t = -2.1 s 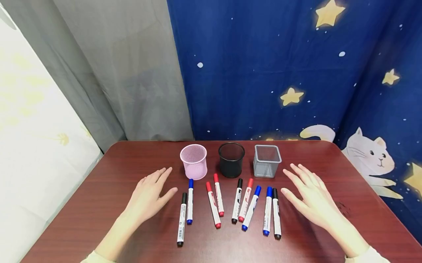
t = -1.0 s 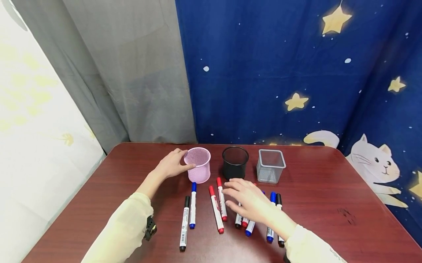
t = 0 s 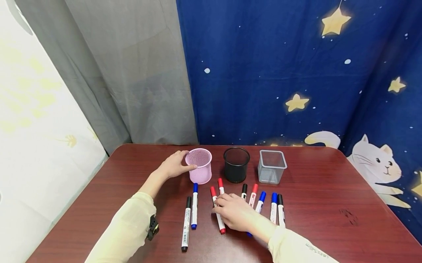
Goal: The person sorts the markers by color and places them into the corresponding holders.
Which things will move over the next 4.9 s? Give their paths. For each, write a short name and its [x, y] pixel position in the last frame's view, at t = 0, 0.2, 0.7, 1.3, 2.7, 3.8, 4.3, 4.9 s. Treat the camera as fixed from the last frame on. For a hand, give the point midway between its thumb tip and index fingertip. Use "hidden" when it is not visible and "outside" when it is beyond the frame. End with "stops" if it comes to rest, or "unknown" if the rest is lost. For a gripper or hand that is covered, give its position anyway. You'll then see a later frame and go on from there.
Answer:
red marker: [218, 210] [217, 211] [215, 212] [213, 214] [213, 208] [213, 178] [212, 166] [210, 156]
right hand: [212, 214] [212, 215] [211, 218] [209, 220] [204, 211] [206, 176] [206, 162] [204, 152]

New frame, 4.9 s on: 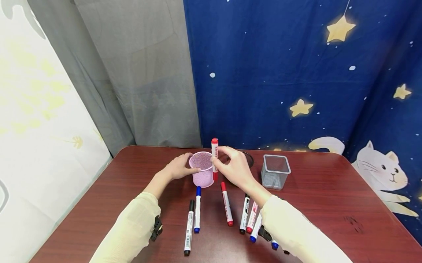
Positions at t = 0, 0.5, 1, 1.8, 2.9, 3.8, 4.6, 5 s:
red marker: [215, 159] [214, 150] [210, 147] [207, 149] [206, 166] stops
right hand: [209, 155] [207, 147] [203, 143] [201, 145] [208, 148] [211, 160] [218, 170] [220, 176]

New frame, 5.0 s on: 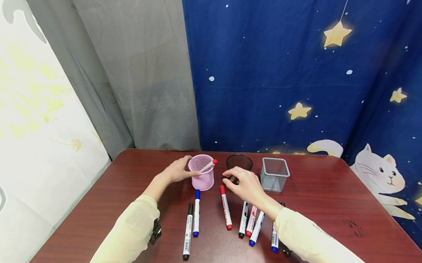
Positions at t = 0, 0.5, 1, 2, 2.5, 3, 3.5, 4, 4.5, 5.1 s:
right hand: [220, 179] [222, 188] [222, 199] [222, 208] [222, 211] [222, 213] [221, 213] [218, 210] [215, 208] [213, 212]

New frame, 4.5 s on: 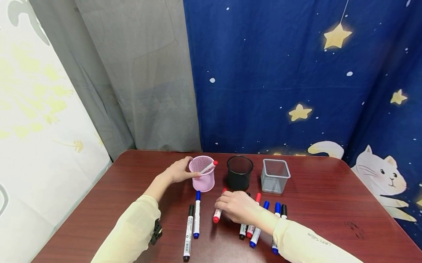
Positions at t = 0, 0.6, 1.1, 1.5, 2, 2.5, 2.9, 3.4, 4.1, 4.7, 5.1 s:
red marker: [220, 206] [220, 210] [218, 211] [217, 208] [216, 201] [216, 194] [217, 189] [215, 181] [212, 169] [211, 156] [209, 152]
right hand: [215, 209] [214, 213] [213, 213] [211, 210] [211, 203] [210, 195] [211, 189] [209, 181] [207, 166] [205, 155] [204, 150]

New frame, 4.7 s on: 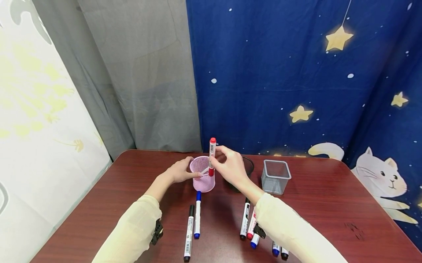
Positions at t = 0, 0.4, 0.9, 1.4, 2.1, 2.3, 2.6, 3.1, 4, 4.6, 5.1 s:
red marker: [212, 156] [211, 152] [210, 153] [200, 170] stops
right hand: [206, 155] [205, 150] [204, 150] [206, 151] [215, 162] [220, 169] [226, 178] [235, 196] [251, 220] stops

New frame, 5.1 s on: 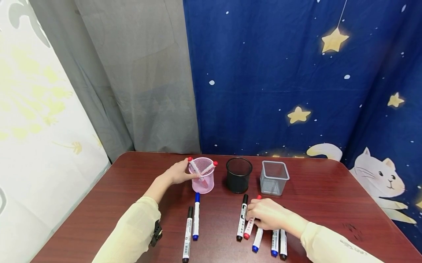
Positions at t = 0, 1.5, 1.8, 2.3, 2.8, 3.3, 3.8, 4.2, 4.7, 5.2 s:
red marker: [253, 218] [245, 218] [242, 218] [232, 211] [226, 194] [216, 182] [205, 172] [201, 165] [200, 157] [204, 150]
right hand: [247, 222] [239, 221] [236, 221] [228, 213] [224, 195] [217, 180] [210, 171] [206, 163] [206, 156] [204, 148]

